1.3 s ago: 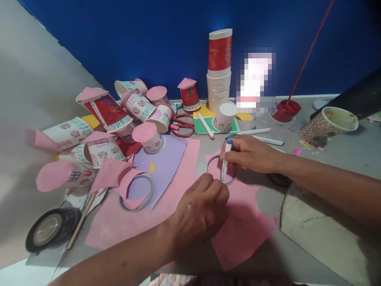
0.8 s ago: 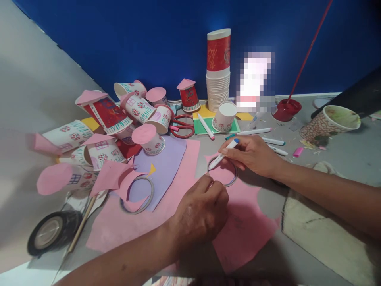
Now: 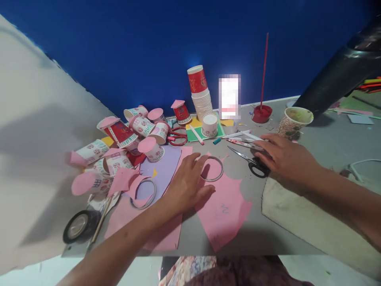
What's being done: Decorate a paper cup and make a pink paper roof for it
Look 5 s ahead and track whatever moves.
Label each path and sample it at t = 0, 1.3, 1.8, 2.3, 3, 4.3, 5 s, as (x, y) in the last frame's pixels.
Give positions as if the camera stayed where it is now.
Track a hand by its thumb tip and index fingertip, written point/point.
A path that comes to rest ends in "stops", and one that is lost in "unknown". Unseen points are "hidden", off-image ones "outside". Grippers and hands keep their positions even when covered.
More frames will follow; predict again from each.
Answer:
silver bangle ring: (211, 168) (173, 165) stops
pink paper sheet with traced circle: (221, 203) (221, 203) (216, 201) (210, 187) (215, 185) (215, 189) (217, 188)
black-handled scissors: (251, 162) (254, 153) (259, 152) (249, 159) (229, 155) (230, 166) (230, 167)
left hand: (211, 186)/(209, 160) (195, 181)/(190, 183) (194, 180)/(193, 183) (191, 167)/(183, 155) (205, 159)/(196, 164) (199, 165)/(189, 171) (201, 164)/(196, 168)
right hand: (259, 153)/(253, 145) (258, 159)/(253, 158) (253, 166)/(251, 162) (248, 167)/(243, 169) (224, 176)/(229, 168) (232, 177)/(237, 183) (230, 178)/(238, 185)

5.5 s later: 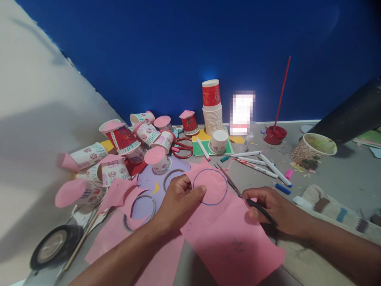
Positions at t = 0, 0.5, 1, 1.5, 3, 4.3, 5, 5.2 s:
pink paper sheet with traced circle: (227, 226) (227, 227) (224, 228) (222, 230) hidden (194, 255) (189, 261) (186, 262)
black-handled scissors: (245, 199) (245, 200) (245, 200) (245, 202) (244, 207) (244, 212) stops
left hand: (210, 188)/(200, 193) (210, 190)/(203, 191) (207, 189)/(198, 193) (204, 189)/(185, 193) unknown
right hand: (244, 214)/(250, 217) (243, 213)/(251, 217) (241, 217)/(257, 217) (241, 221)/(255, 223) (243, 226)/(251, 227) (246, 237)/(257, 235) stops

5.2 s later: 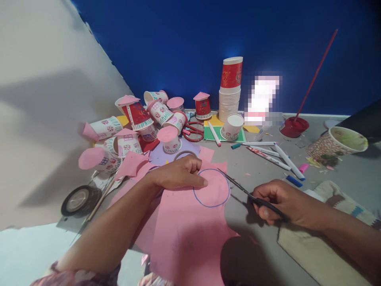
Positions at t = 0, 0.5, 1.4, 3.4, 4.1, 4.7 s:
pink paper sheet with traced circle: (193, 227) (187, 227) (181, 225) hidden (176, 167) (180, 164)
black-handled scissors: (251, 197) (252, 200) (252, 204) (249, 182) (252, 182) (252, 181)
left hand: (210, 188)/(189, 177) (209, 193)/(189, 177) (209, 200)/(190, 183) unknown
right hand: (254, 214)/(262, 219) (253, 214)/(265, 220) (254, 221)/(270, 226) (243, 196)/(251, 203) (261, 190)/(252, 210) (261, 187)/(251, 208)

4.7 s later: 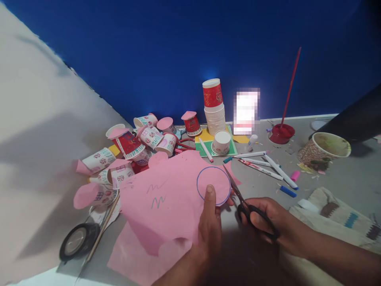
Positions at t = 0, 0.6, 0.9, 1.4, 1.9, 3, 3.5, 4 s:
pink paper sheet with traced circle: (171, 197) (170, 196) (170, 195) (169, 192) (169, 189) (173, 179) (173, 179) (169, 180)
black-handled scissors: (244, 204) (244, 204) (244, 204) (246, 205) (246, 206) (246, 207) (247, 209) (245, 212)
left hand: (213, 181)/(232, 202) (212, 182)/(230, 197) (214, 181)/(230, 196) (215, 180)/(229, 193) (214, 181)/(228, 196) (213, 180)/(224, 190) (210, 185)/(225, 198) (203, 189)/(203, 194)
right hand: (250, 215)/(248, 231) (252, 216)/(248, 230) (252, 217)/(248, 232) (252, 218)/(249, 233) (253, 220)/(252, 233) (253, 223)/(254, 233) (251, 227)/(254, 235) (249, 233)/(255, 238)

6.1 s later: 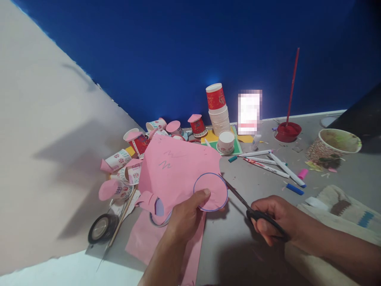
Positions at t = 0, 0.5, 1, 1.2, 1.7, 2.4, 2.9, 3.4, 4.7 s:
pink paper sheet with traced circle: (180, 172) (180, 172) (181, 171) (181, 171) (185, 169) (190, 168) (195, 166) (198, 166) (207, 170)
black-handled scissors: (249, 209) (250, 211) (250, 211) (249, 213) (250, 215) (250, 218) (251, 219) stops
right hand: (252, 225)/(261, 233) (254, 229)/(260, 235) (252, 228)/(263, 236) (254, 232)/(262, 238) (256, 234)/(262, 240) (255, 238)/(264, 244) (249, 243)/(265, 245) (250, 245)/(265, 245) (252, 255)/(269, 250)

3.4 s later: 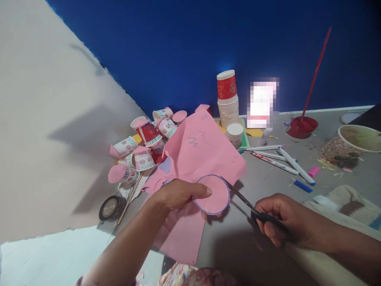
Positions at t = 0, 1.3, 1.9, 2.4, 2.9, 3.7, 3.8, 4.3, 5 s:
pink paper sheet with traced circle: (204, 156) (213, 160) (217, 162) (220, 163) (221, 164) (224, 165) (224, 164) (228, 166) (233, 170)
right hand: (252, 234)/(267, 236) (254, 243)/(271, 240) (253, 241)/(272, 239) (254, 241)/(272, 243) (253, 236)/(273, 238) (253, 236)/(270, 239) stops

